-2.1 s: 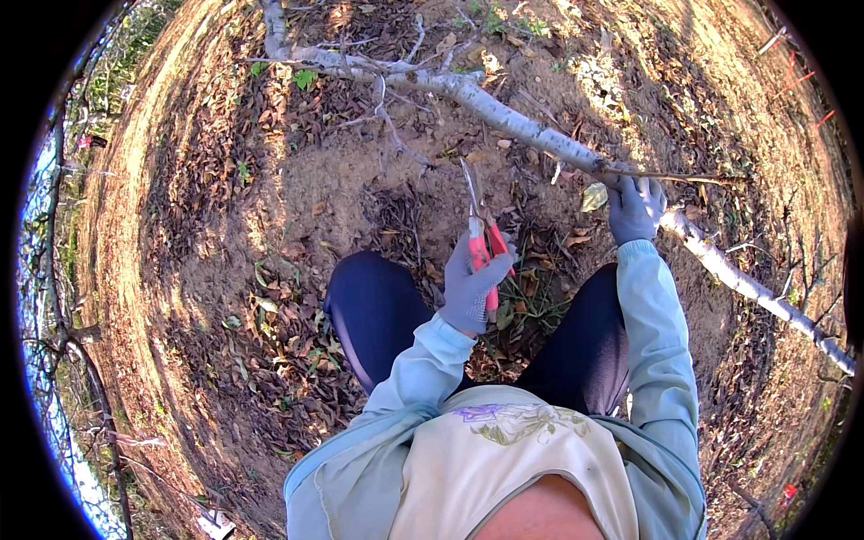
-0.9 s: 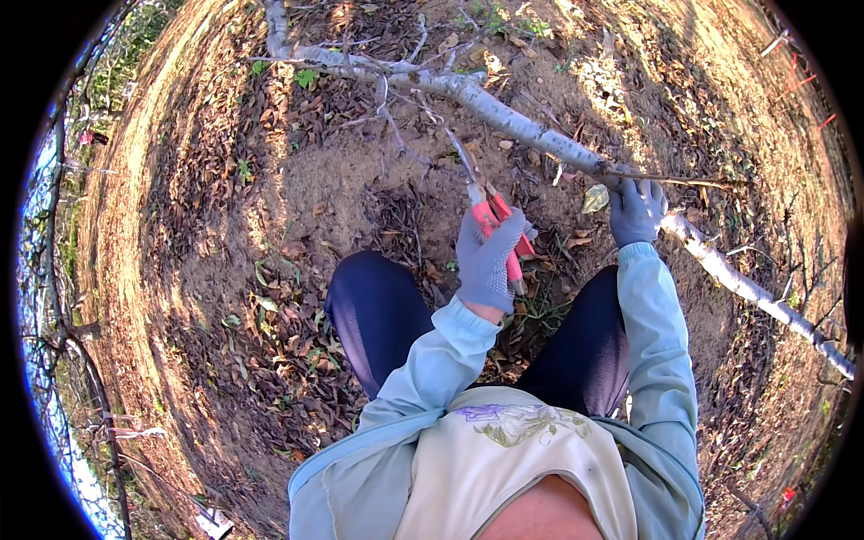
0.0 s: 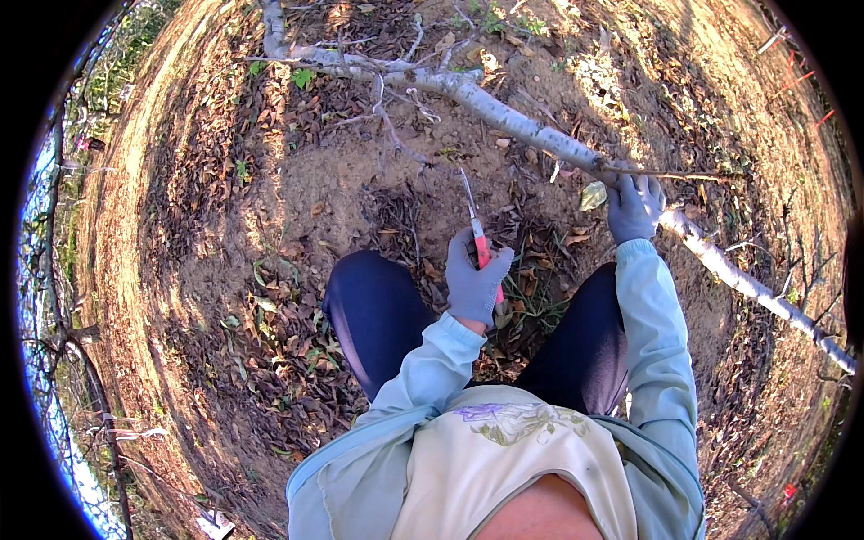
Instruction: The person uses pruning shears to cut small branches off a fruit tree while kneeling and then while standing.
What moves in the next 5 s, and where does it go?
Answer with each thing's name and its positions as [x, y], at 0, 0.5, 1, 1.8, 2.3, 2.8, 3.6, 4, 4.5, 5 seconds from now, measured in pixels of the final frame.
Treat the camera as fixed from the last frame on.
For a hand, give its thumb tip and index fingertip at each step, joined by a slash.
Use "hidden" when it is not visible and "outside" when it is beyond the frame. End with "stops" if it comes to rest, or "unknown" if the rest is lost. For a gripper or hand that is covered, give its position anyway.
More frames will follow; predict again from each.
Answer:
red-handled pruning shears: [479, 236] [470, 206] [484, 221] [445, 232] [443, 212] [451, 248] [353, 255] [362, 184] [372, 184] [367, 142]
left hand: [508, 251]/[483, 234] [500, 225]/[466, 207] [512, 236]/[485, 216] [468, 253]/[429, 224] [460, 230]/[425, 204] [471, 271]/[449, 236] [327, 296]/[335, 228] [333, 211]/[339, 163] [347, 205]/[350, 170] [340, 176]/[347, 136]

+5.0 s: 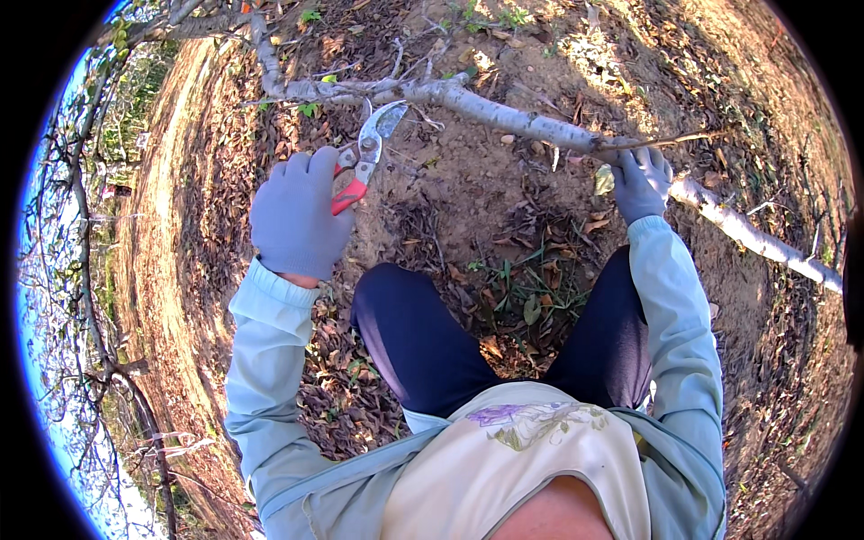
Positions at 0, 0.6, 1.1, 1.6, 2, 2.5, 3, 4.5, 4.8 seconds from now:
red-handled pruning shears: [358, 166] [380, 182] [397, 178] [409, 177] [416, 166] [426, 184] [492, 248] [554, 129] [549, 126]
left hand: [340, 199]/[338, 164] [355, 207]/[352, 163] [377, 190]/[361, 161] [388, 189]/[372, 161] [393, 182]/[383, 154] [448, 238]/[440, 189] [503, 274]/[497, 249] [556, 150]/[544, 111] [546, 153]/[536, 111]
right hand: [619, 167]/[621, 148] [619, 168]/[621, 149] [617, 167]/[619, 149] [620, 168]/[622, 151] [617, 169]/[618, 149] [620, 170]/[621, 154] [619, 172]/[619, 150] [677, 348]/[699, 345] [627, 388]/[652, 393]

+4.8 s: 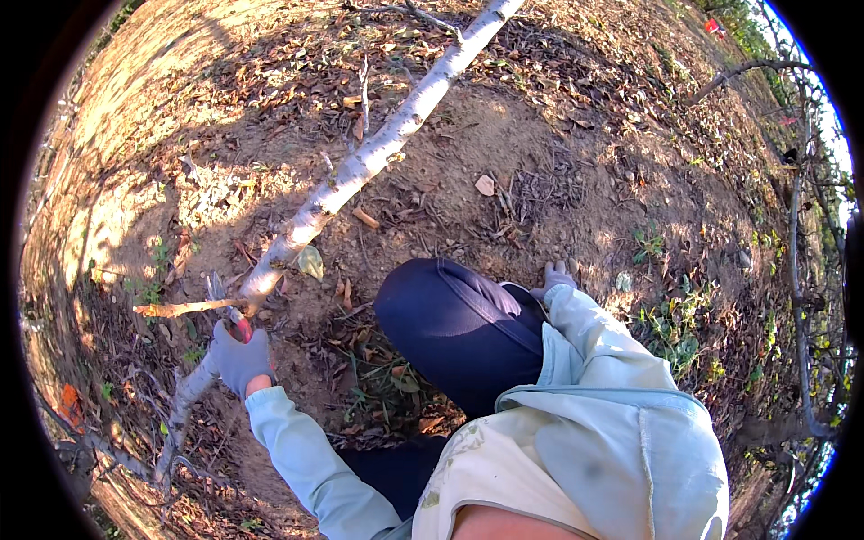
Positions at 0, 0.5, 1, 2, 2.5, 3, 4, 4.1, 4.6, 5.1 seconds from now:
red-handled pruning shears: [236, 319] [245, 310] [231, 323] [238, 368] [371, 500] outside outside outside outside [725, 396]
left hand: [257, 335]/[222, 323] [262, 331]/[232, 319] [255, 334]/[221, 324] [245, 356]/[220, 345] [384, 484]/[365, 470] outside/[426, 518] outside outside [581, 504]/[579, 486] [734, 366]/[704, 376]
right hand: [534, 298]/[553, 268] [549, 297]/[558, 281] [540, 297]/[553, 295] [544, 286]/[547, 288] [545, 416]/[542, 377] [522, 437]/[529, 429] outside outside outside/[533, 488] [751, 526]/[714, 360]

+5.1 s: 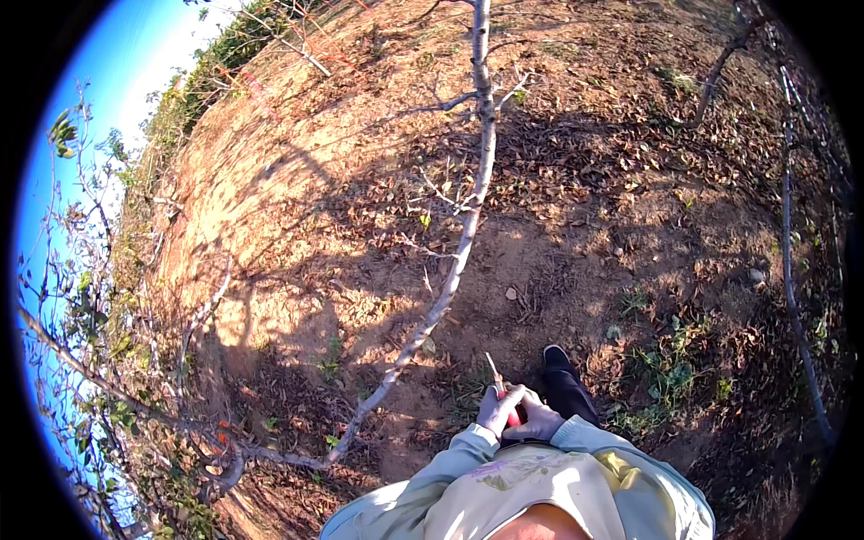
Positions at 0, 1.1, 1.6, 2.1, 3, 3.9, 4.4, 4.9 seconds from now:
red-handled pruning shears: [504, 394] [551, 382] [583, 352] [674, 310] [719, 307] [739, 321] [753, 293] [756, 291]
left hand: [520, 388]/[518, 390] [565, 385]/[546, 379] [596, 355]/[594, 339] [632, 334]/[620, 328] [591, 264]/[591, 269] [646, 188]/[672, 208] [736, 203]/[757, 222] [750, 209]/[756, 226]
right hand: [505, 437]/[511, 385] [546, 424]/[542, 376] [611, 401]/[580, 368] [663, 361]/[645, 324] [707, 322]/[707, 297] [721, 322]/[728, 310] [738, 297]/[734, 281] [743, 298]/[741, 285]

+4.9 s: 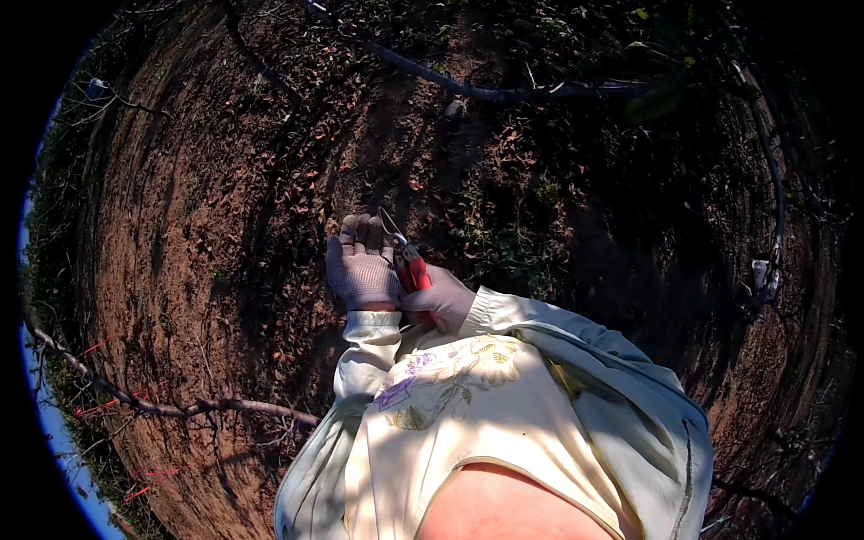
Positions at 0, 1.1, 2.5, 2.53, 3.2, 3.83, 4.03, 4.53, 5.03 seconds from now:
red-handled pruning shears: [412, 263] [482, 164] [509, 109] [509, 108] [507, 112] [503, 115] [494, 109] [464, 115] [466, 107]
left hand: [327, 237]/[352, 218] [280, 186]/[289, 189] [280, 170]/[293, 171] [281, 170]/[293, 171] [284, 168]/[296, 168] [296, 155]/[298, 166] [296, 154]/[300, 166] [300, 163]/[313, 168] [301, 168]/[311, 169]
right hand: [405, 303]/[398, 284] [462, 164]/[471, 166] [498, 110]/[519, 114] [497, 110]/[518, 114] [497, 114]/[520, 117] [493, 119]/[514, 115] [481, 112]/[501, 102] [462, 126]/[480, 115] [465, 118]/[475, 105]

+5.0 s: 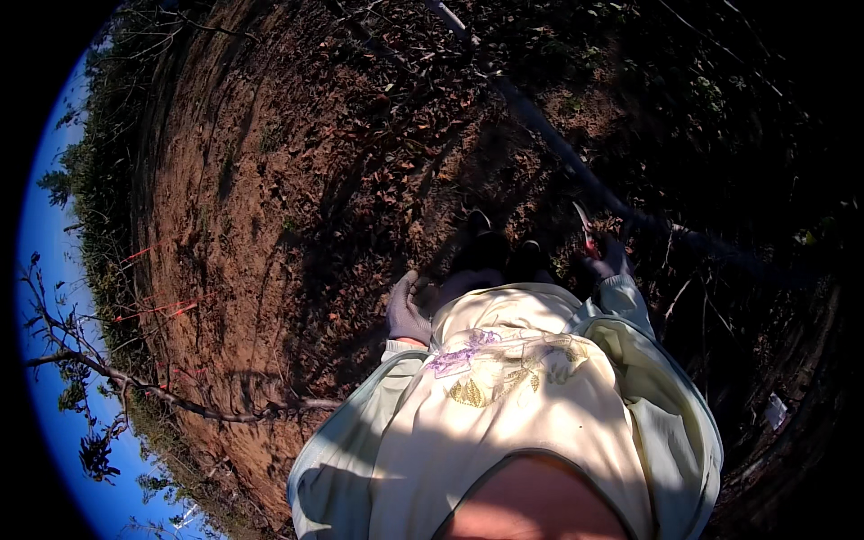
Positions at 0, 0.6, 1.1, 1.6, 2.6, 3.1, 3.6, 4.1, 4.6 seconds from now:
red-handled pruning shears: [590, 240] [501, 201] [496, 179] [487, 156] [474, 165] [477, 170] [474, 171] [471, 158] [472, 159]
left hand: [403, 278]/[413, 274] [393, 173]/[401, 169] [401, 152]/[412, 148] [400, 145]/[412, 140] [406, 147]/[419, 144] [410, 148]/[422, 144] [405, 144]/[419, 140] stops
right hand: [583, 261]/[600, 235] [515, 235]/[516, 182] [502, 215]/[504, 157] [506, 188]/[498, 140] [496, 192]/[490, 155] [501, 197]/[487, 158] [491, 190]/[487, 153] [492, 179]/[480, 133] [492, 183]/[483, 140]

